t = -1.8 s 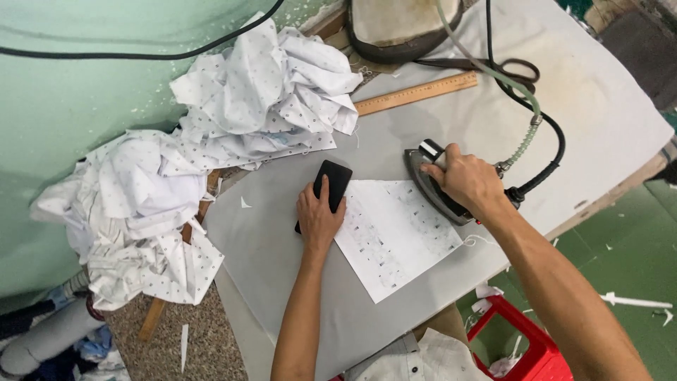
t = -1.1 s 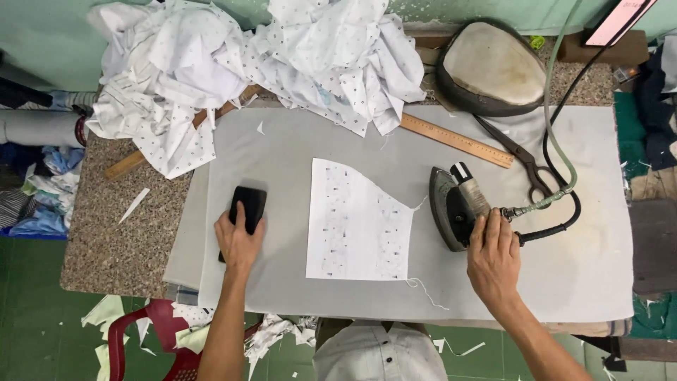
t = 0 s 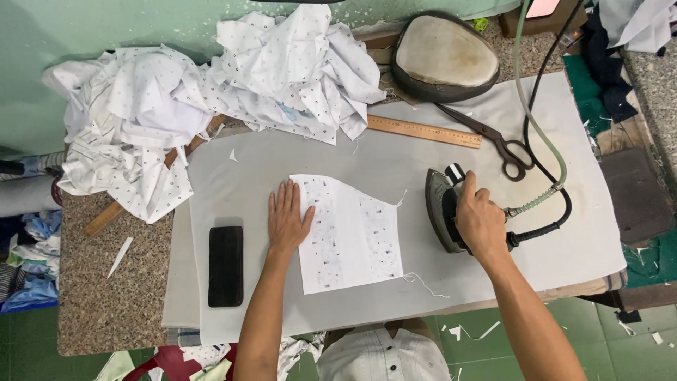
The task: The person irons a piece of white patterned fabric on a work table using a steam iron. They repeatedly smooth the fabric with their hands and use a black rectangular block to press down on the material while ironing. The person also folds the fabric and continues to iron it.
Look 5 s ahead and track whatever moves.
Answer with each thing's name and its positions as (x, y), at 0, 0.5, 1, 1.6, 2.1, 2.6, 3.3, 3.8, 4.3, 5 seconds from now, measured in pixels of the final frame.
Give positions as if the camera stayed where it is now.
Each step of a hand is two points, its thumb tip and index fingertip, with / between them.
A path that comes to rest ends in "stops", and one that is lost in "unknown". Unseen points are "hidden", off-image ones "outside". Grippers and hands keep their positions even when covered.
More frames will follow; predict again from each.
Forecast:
steam iron: (457, 212) (456, 208) (449, 221) (397, 246) stops
black rectangular block: (225, 266) (225, 266) (225, 266) (225, 266) (225, 266) (225, 266) (225, 266) (225, 266) (225, 266) (242, 251)
left hand: (313, 206)/(297, 184) (386, 276)/(367, 249) (357, 254)/(339, 226) (360, 230)/(348, 203) (360, 231)/(348, 201) (359, 231)/(347, 202) (356, 232)/(345, 203) (358, 231)/(348, 203) (316, 245)/(303, 211) (258, 256)/(240, 231)
right hand: (464, 203)/(473, 178) (470, 248)/(470, 215) (435, 207)/(451, 190) (391, 224)/(410, 237) (392, 221)/(411, 232) (390, 223)/(411, 234) (385, 222)/(408, 235) (389, 219)/(412, 231) (387, 220)/(415, 229) (401, 225)/(410, 233)

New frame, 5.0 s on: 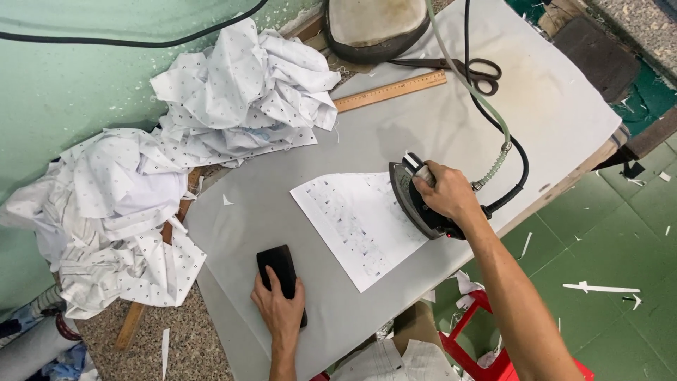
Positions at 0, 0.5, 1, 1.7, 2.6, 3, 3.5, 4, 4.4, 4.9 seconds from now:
steam iron: (426, 200) (427, 199) (428, 196) (374, 230) (390, 176) (441, 163) (501, 154) (507, 152) stops
black rectangular block: (280, 284) (281, 274) (281, 273) (374, 293) (368, 273) (370, 270) (381, 147) (355, 136) stops
large dark tailor scissors: (455, 66) (455, 66) (455, 66) (455, 66) (455, 66) (455, 66) (455, 66) (443, 69) (434, 59) (468, 216)
left hand: (298, 280)/(269, 266) (296, 269)/(268, 256) (295, 267)/(269, 255) (390, 293)/(367, 284) (382, 271)/(360, 264) (387, 270)/(362, 260) (394, 160)/(385, 139) (355, 204)/(340, 191) (332, 248)/(304, 248) (331, 240)/(303, 235)
right hand: (418, 179)/(428, 183) (414, 176)/(431, 181) (409, 173)/(428, 178) (352, 255)/(357, 230) (359, 172)/(379, 162) (418, 151)/(440, 146) (484, 145)/(498, 134) (474, 89)/(468, 75) (461, 76)/(458, 48) (485, 246)/(488, 243)

